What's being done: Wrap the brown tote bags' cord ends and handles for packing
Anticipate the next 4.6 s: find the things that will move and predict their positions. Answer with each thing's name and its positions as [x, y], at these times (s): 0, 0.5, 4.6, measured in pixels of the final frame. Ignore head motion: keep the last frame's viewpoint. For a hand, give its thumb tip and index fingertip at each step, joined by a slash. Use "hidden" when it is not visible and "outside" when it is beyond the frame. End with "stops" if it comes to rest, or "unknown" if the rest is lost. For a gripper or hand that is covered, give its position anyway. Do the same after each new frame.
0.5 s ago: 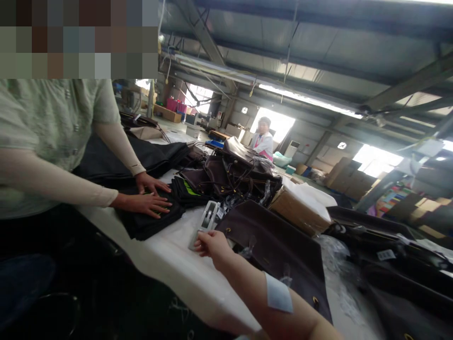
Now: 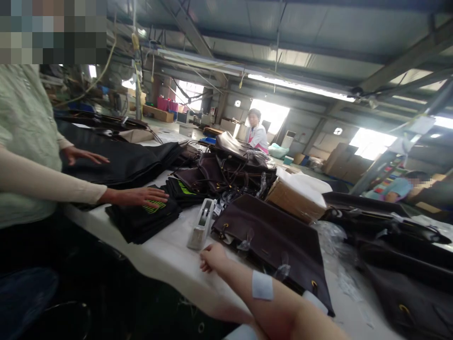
left hand: [155, 184]/[166, 187] [313, 309]/[311, 313] [319, 309]/[319, 315]
right hand: [195, 250]/[197, 254] [307, 265]/[307, 271] [301, 298]/[288, 305]

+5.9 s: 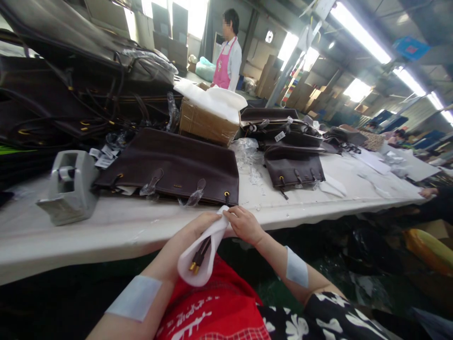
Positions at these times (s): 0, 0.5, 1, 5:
white foam wrapping sheet: [207, 247] [215, 255] [207, 248] [197, 212]
brown bag cord with gold tips: [202, 253] [202, 256] [201, 258] [190, 240]
right hand: [229, 220]/[222, 212] [229, 214]/[231, 221] [226, 244]/[217, 245] [202, 222]/[204, 226]

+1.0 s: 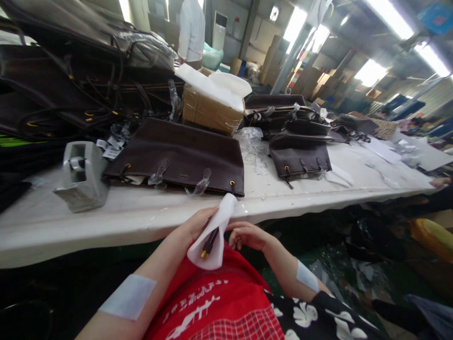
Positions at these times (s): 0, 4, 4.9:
white foam wrapping sheet: [214, 233] [204, 200] [198, 206]
brown bag cord with gold tips: [210, 243] [198, 226] [189, 226]
left hand: [221, 207]/[228, 215] [204, 224]/[203, 233] [181, 219]/[165, 212]
right hand: [232, 229]/[224, 231] [209, 209]/[211, 214] [204, 209]/[206, 215]

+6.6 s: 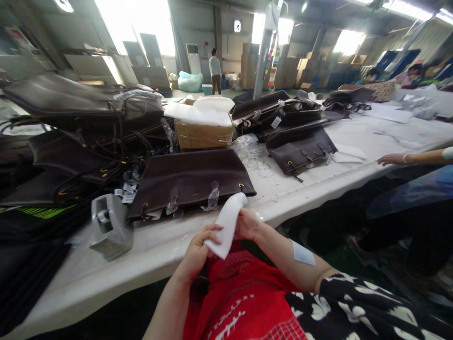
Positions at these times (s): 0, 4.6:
right hand: [230, 212]/[225, 219] [177, 246]/[184, 248]

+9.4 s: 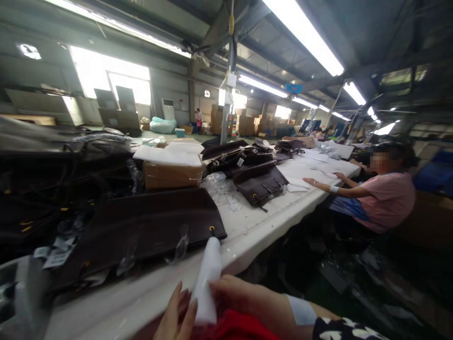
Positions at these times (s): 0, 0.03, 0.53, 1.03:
white foam wrapping sheet: [207, 280] [206, 282] [197, 281] [212, 275]
left hand: [189, 302]/[181, 282] [192, 305]/[183, 285] [185, 302]/[180, 285] [150, 279]/[153, 253]
right hand: [206, 289]/[208, 297] [207, 287]/[209, 298] [224, 273]/[208, 256] [217, 271]/[207, 250]

